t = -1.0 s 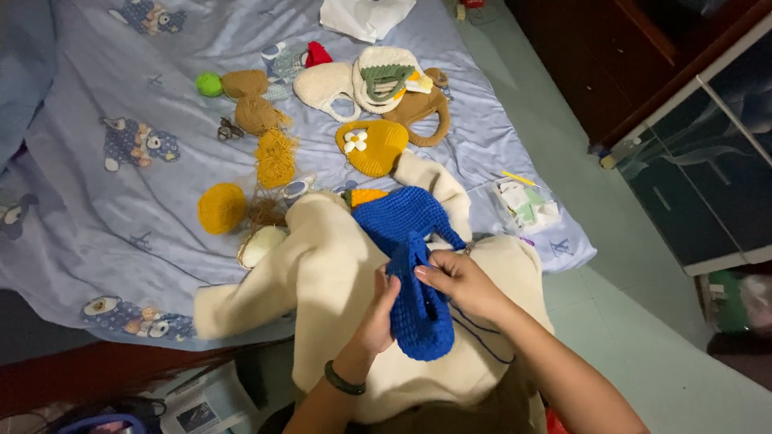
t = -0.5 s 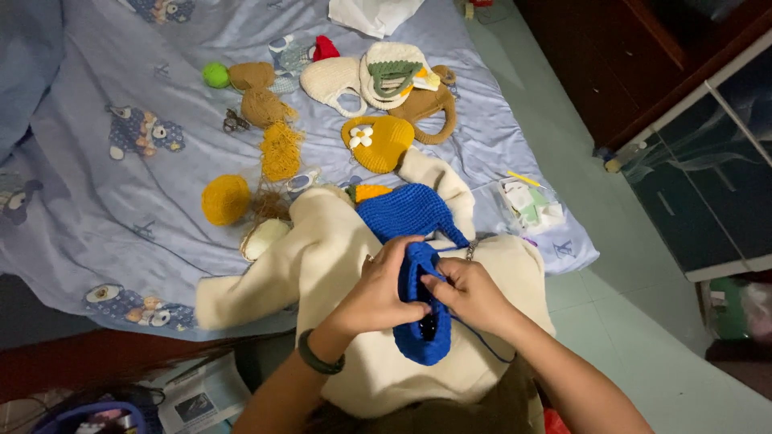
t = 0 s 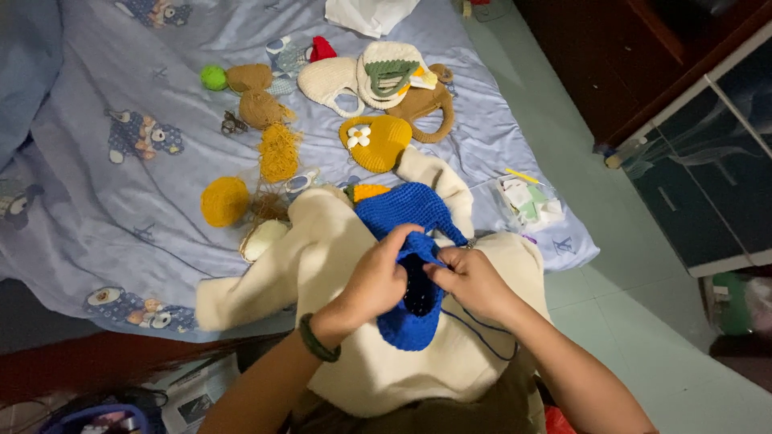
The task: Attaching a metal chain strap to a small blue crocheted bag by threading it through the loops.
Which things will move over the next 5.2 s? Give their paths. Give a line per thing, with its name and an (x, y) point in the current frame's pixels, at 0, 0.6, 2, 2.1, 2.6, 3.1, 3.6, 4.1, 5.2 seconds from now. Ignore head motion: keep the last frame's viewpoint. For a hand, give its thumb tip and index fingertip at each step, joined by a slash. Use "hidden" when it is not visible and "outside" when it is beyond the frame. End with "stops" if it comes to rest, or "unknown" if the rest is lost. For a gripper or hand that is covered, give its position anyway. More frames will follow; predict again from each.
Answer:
small blue crocheted bag: (411, 298) (425, 331) (392, 358) (391, 372) (376, 385) (407, 293) (444, 316) (454, 313) (450, 303)
left hand: (395, 269)/(419, 227) (388, 295)/(432, 265) (391, 281)/(392, 267) (392, 304)/(386, 292) (364, 409)/(356, 365) (367, 299)/(379, 280) (418, 335)/(402, 322) (419, 337)/(405, 323) (412, 344)/(397, 311)
right hand: (430, 267)/(447, 281) (435, 268)/(452, 279) (404, 308)/(399, 315) (413, 312)/(410, 318) (438, 319)/(428, 320) (599, 352)/(601, 345) (447, 361)/(440, 360) (443, 361)/(439, 354) (452, 354)/(446, 342)

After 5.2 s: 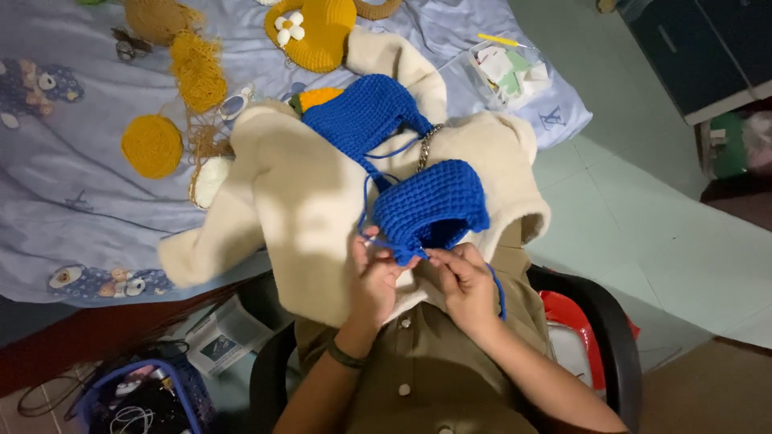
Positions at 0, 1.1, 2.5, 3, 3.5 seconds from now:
left hand: (395, 260)/(374, 230) (384, 234)/(389, 239) (376, 230)/(389, 224) (377, 228)/(389, 220) (375, 225)/(389, 217)
right hand: (436, 262)/(429, 251) (416, 268)/(409, 261) (408, 268)/(403, 264) stops

